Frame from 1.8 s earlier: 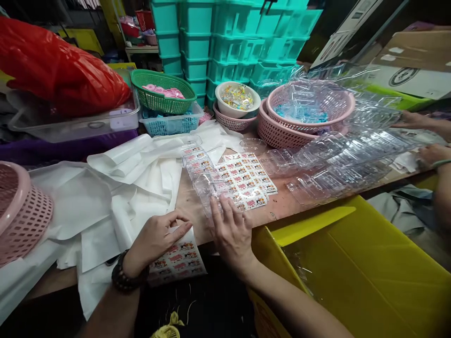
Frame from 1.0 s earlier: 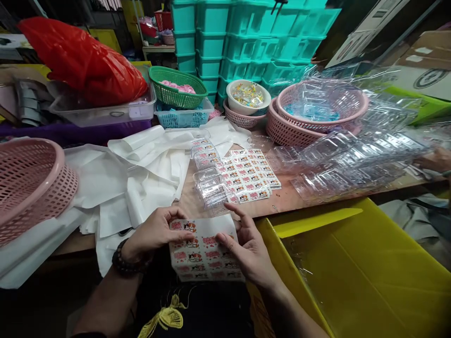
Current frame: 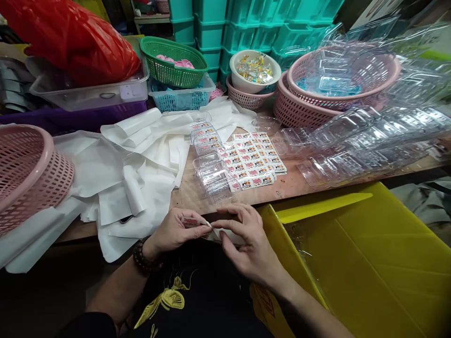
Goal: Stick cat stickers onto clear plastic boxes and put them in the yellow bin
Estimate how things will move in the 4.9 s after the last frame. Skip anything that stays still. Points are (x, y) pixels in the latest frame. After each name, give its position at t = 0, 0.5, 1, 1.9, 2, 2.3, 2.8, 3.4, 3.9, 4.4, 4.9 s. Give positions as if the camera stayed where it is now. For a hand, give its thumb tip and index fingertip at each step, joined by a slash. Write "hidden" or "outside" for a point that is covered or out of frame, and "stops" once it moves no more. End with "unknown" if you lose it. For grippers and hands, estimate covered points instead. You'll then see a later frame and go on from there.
cat sticker sheet: (220, 235) (214, 232) (218, 225) (226, 227) (226, 227) (227, 228) (224, 223) (221, 244) (216, 247) (212, 252) (219, 210)
cat sticker: hidden hidden (238, 217) (227, 191) stops
left hand: (211, 230)/(210, 229) (216, 226)/(203, 235) (208, 216)/(209, 223) (214, 221)/(210, 228) (215, 220)/(210, 228) (216, 221)/(212, 227) (212, 220)/(212, 225) (208, 240)/(209, 241) (214, 239)/(210, 240) (204, 238)/(204, 234) (199, 203)/(204, 207)
right hand: (221, 231)/(211, 228) (220, 241)/(203, 233) (254, 222)/(247, 216) (234, 181)/(238, 188) (234, 182)/(238, 188) (231, 181)/(237, 189) (231, 222)/(232, 207) (227, 249)/(218, 234) (227, 238)/(227, 241) (238, 235)/(227, 242) (220, 159)/(225, 164)

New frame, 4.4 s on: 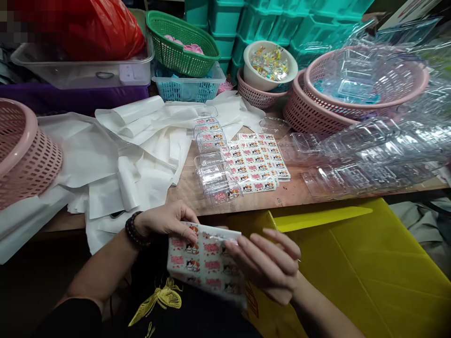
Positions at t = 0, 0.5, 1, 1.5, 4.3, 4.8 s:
cat sticker sheet: (206, 261) (218, 215) (218, 213) (219, 214) hidden hidden
bunch of clear plastic boxes: (216, 178) (216, 178) (216, 178) (216, 178) (365, 323) hidden
left hand: (200, 245)/(199, 239) (197, 206)/(202, 210) stops
right hand: (236, 245)/(223, 253) (225, 160)/(229, 167) (218, 159)/(224, 166) (218, 166)/(222, 169) (388, 325)/(354, 308) unknown

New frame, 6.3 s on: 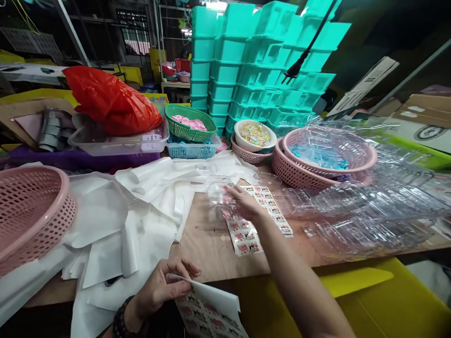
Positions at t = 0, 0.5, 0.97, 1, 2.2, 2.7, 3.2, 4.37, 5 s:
cat sticker sheet: (210, 311) (256, 304) outside outside outside outside outside (198, 281) (210, 298)
bunch of labeled clear boxes: (224, 202) (240, 215) (306, 244) (332, 259) outside outside outside hidden hidden
single clear plastic box: hidden hidden hidden hidden hidden hidden hidden (225, 177) (211, 231)
left hand: (186, 287)/(187, 288) (241, 268)/(233, 266) outside outside outside unknown
right hand: (226, 187)/(227, 186) (248, 199)/(249, 196) (327, 230)/(296, 220) (343, 241)/(305, 228) outside outside outside (219, 187)/(219, 190) (221, 271)/(219, 268)

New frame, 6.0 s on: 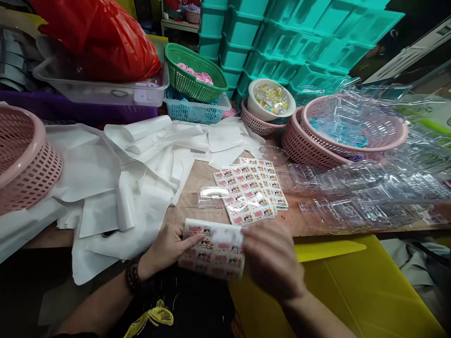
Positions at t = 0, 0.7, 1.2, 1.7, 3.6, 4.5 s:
cat sticker sheet: (213, 249) (220, 229) (221, 228) (225, 243) (356, 188) (230, 182)
single clear plastic box: (212, 197) (212, 197) (212, 197) (344, 275) hidden hidden
cat sticker: (234, 239) (212, 190) (213, 193) (344, 275) hidden hidden
left hand: (204, 234)/(202, 239) (207, 225)/(209, 225) (208, 218)/(213, 214) (207, 233)/(206, 233) (366, 173)/(371, 172) (225, 163)/(226, 166)
right hand: (236, 239)/(234, 237) (215, 184)/(226, 189) (224, 188)/(232, 173) (350, 275)/(347, 273) unknown

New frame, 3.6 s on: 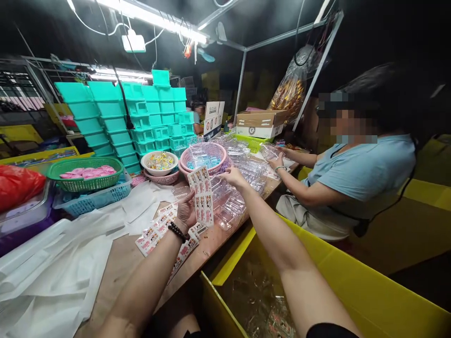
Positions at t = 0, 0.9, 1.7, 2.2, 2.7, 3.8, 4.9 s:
cat sticker sheet: (202, 196) (120, 245) outside outside (135, 299) (138, 295) outside
pair of clear plastic boxes: hidden (131, 272) (135, 257) stops
cat sticker: hidden hidden hidden (139, 254) (119, 255) (125, 255) (129, 252)
left hand: (196, 188)/(203, 185) (105, 234)/(114, 234) outside outside (121, 308)/(121, 308) (125, 303)/(119, 312) (114, 314)/(125, 302)

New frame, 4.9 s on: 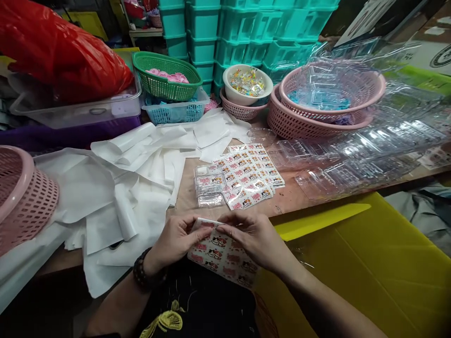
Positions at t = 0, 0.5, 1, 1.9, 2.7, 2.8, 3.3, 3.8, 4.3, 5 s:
cat sticker sheet: (222, 253) (223, 238) (211, 215) (223, 204) (224, 205) (224, 205) (222, 208) (212, 228) (192, 250) (207, 249)
cat sticker: (210, 180) (210, 180) (210, 180) (210, 180) (210, 180) (210, 180) (210, 180) (200, 183) hidden hidden
cat sticker: hidden (215, 236) (208, 209) (205, 164) (207, 166) (207, 167) (208, 169) (196, 171) hidden hidden
left hand: (212, 230)/(213, 221) (214, 234)/(210, 235) (207, 208)/(202, 220) (207, 200)/(209, 203) (207, 201)/(208, 204) (207, 201)/(208, 204) (207, 201)/(211, 202) (201, 213)/(199, 220) (172, 229)/(181, 228) (213, 243)/(202, 243)
right hand: (217, 225)/(217, 230) (226, 238)/(214, 254) (219, 220)/(221, 223) (199, 160)/(212, 165) (202, 163)/(212, 166) (202, 163)/(212, 166) (215, 161)/(223, 162) (210, 184)/(214, 164) (207, 203)/(205, 192) (221, 241)/(229, 239)

